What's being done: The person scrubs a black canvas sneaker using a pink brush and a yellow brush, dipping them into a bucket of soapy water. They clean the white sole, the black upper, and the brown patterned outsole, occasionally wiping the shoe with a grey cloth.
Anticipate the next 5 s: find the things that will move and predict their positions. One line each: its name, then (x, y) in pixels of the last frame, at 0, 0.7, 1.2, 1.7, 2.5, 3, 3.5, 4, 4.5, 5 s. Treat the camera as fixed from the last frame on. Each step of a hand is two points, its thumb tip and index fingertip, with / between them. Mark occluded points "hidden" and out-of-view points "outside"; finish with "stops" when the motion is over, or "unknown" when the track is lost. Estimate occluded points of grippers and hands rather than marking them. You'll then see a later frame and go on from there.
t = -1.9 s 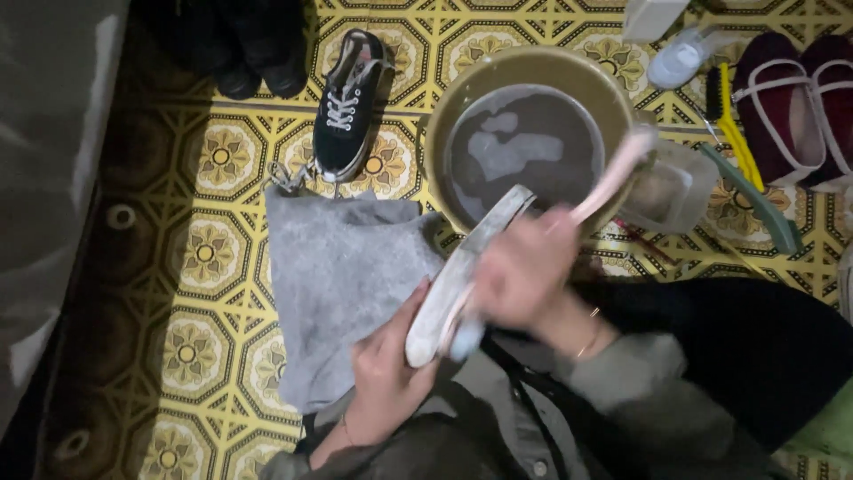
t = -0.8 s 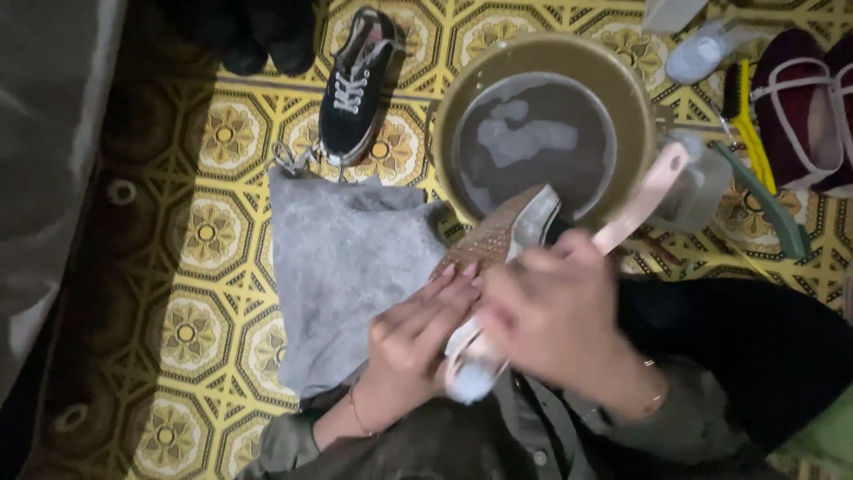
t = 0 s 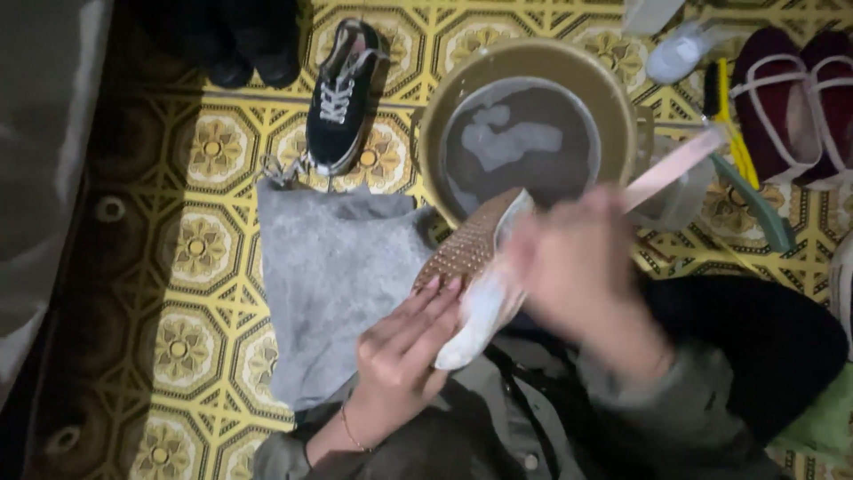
black canvas sneaker without laces: (480, 273) (474, 282) (465, 288) (479, 283) (458, 269) (430, 257) (444, 259) (454, 264) (462, 270) (459, 289)
pink brush: (600, 213) (600, 178) (564, 204) (619, 173) (761, 243) stops
yellow brush with pale bristles: (739, 259) (739, 259) (739, 259) (739, 259) (739, 259) (739, 259) (816, 246) outside (710, 190) (564, 221)
left hand: (454, 343)/(459, 304) (421, 358)/(428, 312) (426, 358)/(432, 312) (424, 362)/(430, 317) (406, 336)/(384, 292) (387, 322)/(365, 275) (401, 322)/(381, 274) (408, 327)/(384, 281) (403, 338)/(394, 296) (417, 367)/(422, 319)
right hand: (526, 231)/(538, 242) (547, 170)/(555, 188) (513, 205)/(508, 220) (562, 162)/(571, 181) (840, 181)/(834, 182) (747, 347)/(769, 337) (794, 304)/(828, 280) outside (697, 181)/(696, 175) (522, 224)/(516, 227)

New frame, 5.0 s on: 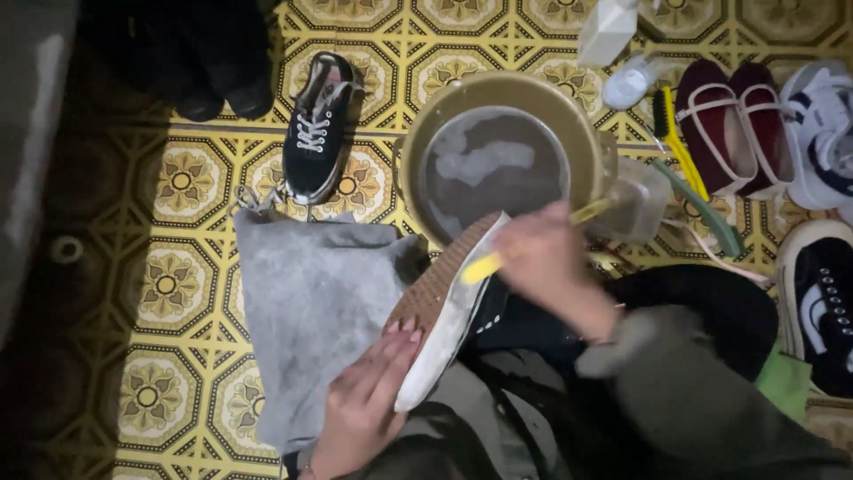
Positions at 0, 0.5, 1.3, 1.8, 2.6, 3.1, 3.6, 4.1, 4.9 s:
black canvas sneaker without laces: (449, 307) (457, 307) (456, 303) (456, 301) (456, 303) (457, 292) (460, 297) (458, 301) (453, 302)
yellow brush with pale bristles: (540, 237) (554, 234) (538, 251) (529, 263) (547, 250) (500, 311) (521, 281) (521, 275) (504, 282)
left hand: (412, 389)/(415, 339) (414, 387)/(416, 337) (410, 389)/(418, 339) (410, 383)/(411, 337) (404, 383)/(401, 334) (410, 370)/(405, 325) (414, 375)/(420, 330) (412, 382)/(422, 334) (410, 378)/(415, 336)
right hand: (503, 242)/(497, 245) (526, 202)/(533, 233) (519, 254)/(523, 257) (512, 263)/(510, 264) (528, 229)/(532, 252) (479, 290)/(491, 325) (495, 273)/(503, 276) (497, 248)/(509, 280) (477, 263)/(487, 280)

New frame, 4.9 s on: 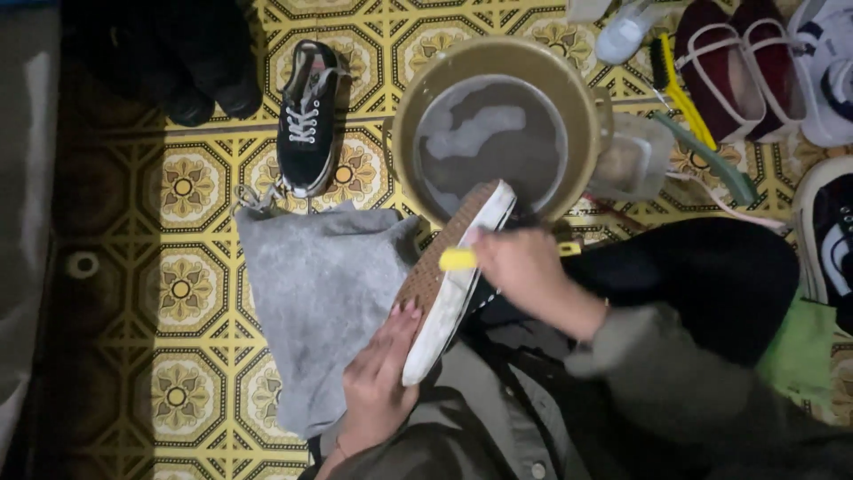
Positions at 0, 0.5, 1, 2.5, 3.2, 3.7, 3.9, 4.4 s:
black canvas sneaker without laces: (453, 280) (460, 278) (459, 279) (454, 261) (444, 260) (448, 258) (443, 263) (457, 257)
yellow brush with pale bristles: (510, 255) (549, 199) (546, 200) (473, 285) (495, 252) (463, 292) (501, 243) (496, 273)
left hand: (417, 359)/(417, 317) (416, 358)/(414, 317) (416, 359)/(412, 314) (421, 348)/(420, 300) (410, 342)/(395, 294) (410, 345)/(393, 293) (411, 336)/(397, 295) (433, 323)/(421, 274)
right hand: (479, 238)/(492, 254) (525, 176)/(535, 196) (524, 175)/(533, 196) (442, 293)/(448, 299) (469, 253)/(471, 259) (432, 296)/(442, 305) (487, 226)/(485, 236) (469, 276)/(469, 283)

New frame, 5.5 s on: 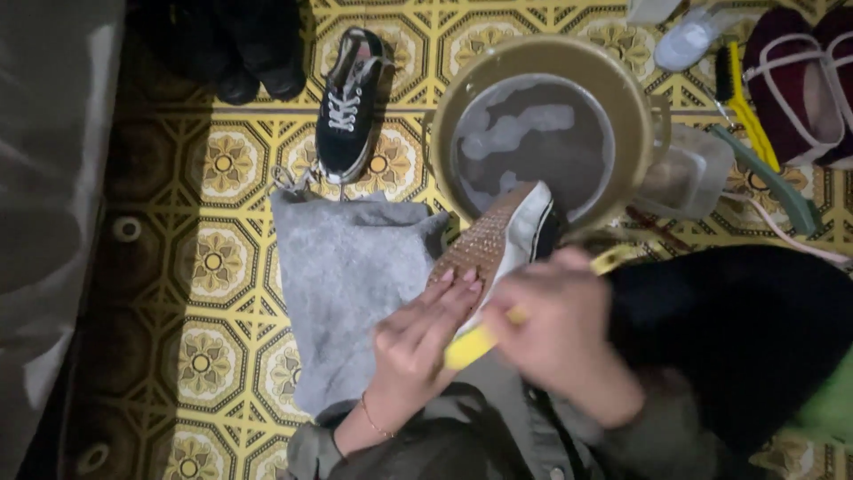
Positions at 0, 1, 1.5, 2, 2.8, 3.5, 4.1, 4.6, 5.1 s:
black canvas sneaker without laces: (493, 260) (489, 261) (476, 260) (477, 269) (482, 265) (478, 272) (479, 269) (476, 267) (425, 248)
yellow brush with pale bristles: (536, 307) (516, 305) (526, 271) (535, 269) (518, 295) (540, 244) (560, 229) (563, 217) (768, 146)
left hand: (483, 331)/(472, 292) (453, 329)/(448, 291) (431, 329)/(413, 295) (436, 335)/(432, 305) (436, 354)/(435, 319) (434, 340)/(429, 311) (437, 341)/(436, 310) (434, 333)/(432, 304) (369, 294)/(357, 278)
right hand: (494, 303)/(503, 313) (478, 300)/(487, 289) (506, 265)/(500, 251) (498, 264)/(509, 266) (481, 289)/(489, 290) (526, 245)/(526, 247) (535, 222)/(540, 229) (542, 213)/(542, 211) (718, 113)/(750, 129)

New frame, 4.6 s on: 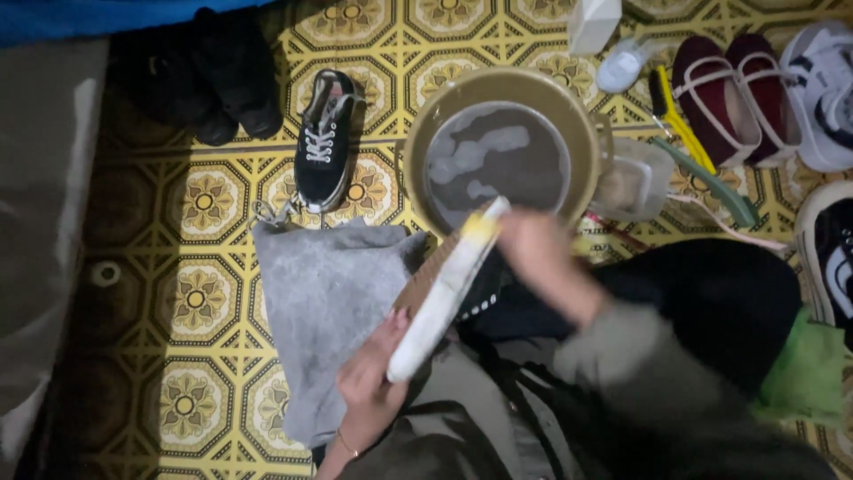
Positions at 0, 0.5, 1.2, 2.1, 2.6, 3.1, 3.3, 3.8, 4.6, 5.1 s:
black canvas sneaker without laces: (448, 287) (399, 272) (403, 274) (415, 268) (407, 278) (407, 274) (399, 275) (411, 264) (426, 268) (432, 259)
yellow brush with pale bristles: (526, 237) (698, 168) (735, 182) (539, 239) (487, 265) (497, 240) (505, 225) (493, 247) (490, 272) (491, 279)
left hand: (411, 353)/(407, 324) (347, 320)/(334, 306) (373, 348)/(308, 293) (387, 336)/(366, 314) (384, 340)/(352, 329) (383, 340)/(352, 334) (380, 339)/(345, 333) (396, 323)/(366, 303) (439, 312)/(383, 281) (448, 309)/(403, 281)
right hand: (508, 235)/(507, 233) (652, 140)/(682, 154) (711, 186)/(715, 165) (510, 222)/(500, 215) (469, 257)/(467, 259) (485, 238)/(487, 237) (488, 220)/(486, 220) (476, 247)/(470, 237) (472, 263)/(470, 263) (466, 278)/(466, 281)

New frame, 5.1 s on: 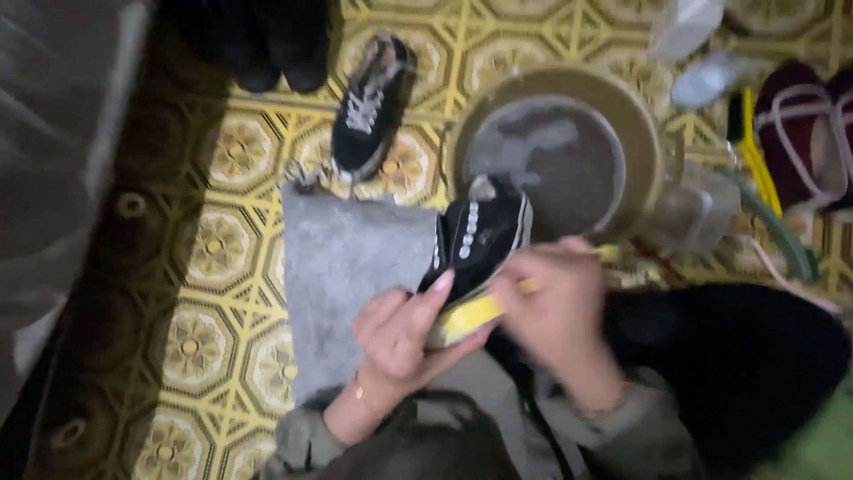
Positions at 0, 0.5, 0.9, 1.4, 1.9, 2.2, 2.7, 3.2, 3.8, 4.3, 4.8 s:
black canvas sneaker without laces: (473, 256) (460, 266) (457, 267) (429, 238) (436, 228) (418, 190) (469, 250) (494, 260) (495, 261) (492, 263) (490, 266)
yellow brush with pale bristles: (530, 287) (552, 261) (535, 267) (573, 188) (598, 186) (590, 189) (605, 221) (584, 305) (602, 309) (593, 315) (606, 294)
left hand: (479, 310)/(442, 275) (460, 309)/(387, 260) (449, 310)/(374, 260) (372, 236)/(294, 194) (327, 226)/(293, 192) (325, 248)/(310, 206) (474, 308)/(451, 277) (500, 345)/(499, 293) (505, 334)/(503, 296) (501, 337)/(506, 296) (510, 338)/(504, 298)
right hand: (504, 282)/(503, 284) (543, 240)/(542, 262) (517, 252)/(519, 263) (563, 170)/(558, 196) (566, 200)/(584, 195) (554, 193)/(578, 194) (610, 212)/(591, 241) (559, 288)/(566, 281) (571, 289)/(582, 292) (561, 298)/(575, 307) (596, 272)/(602, 271)

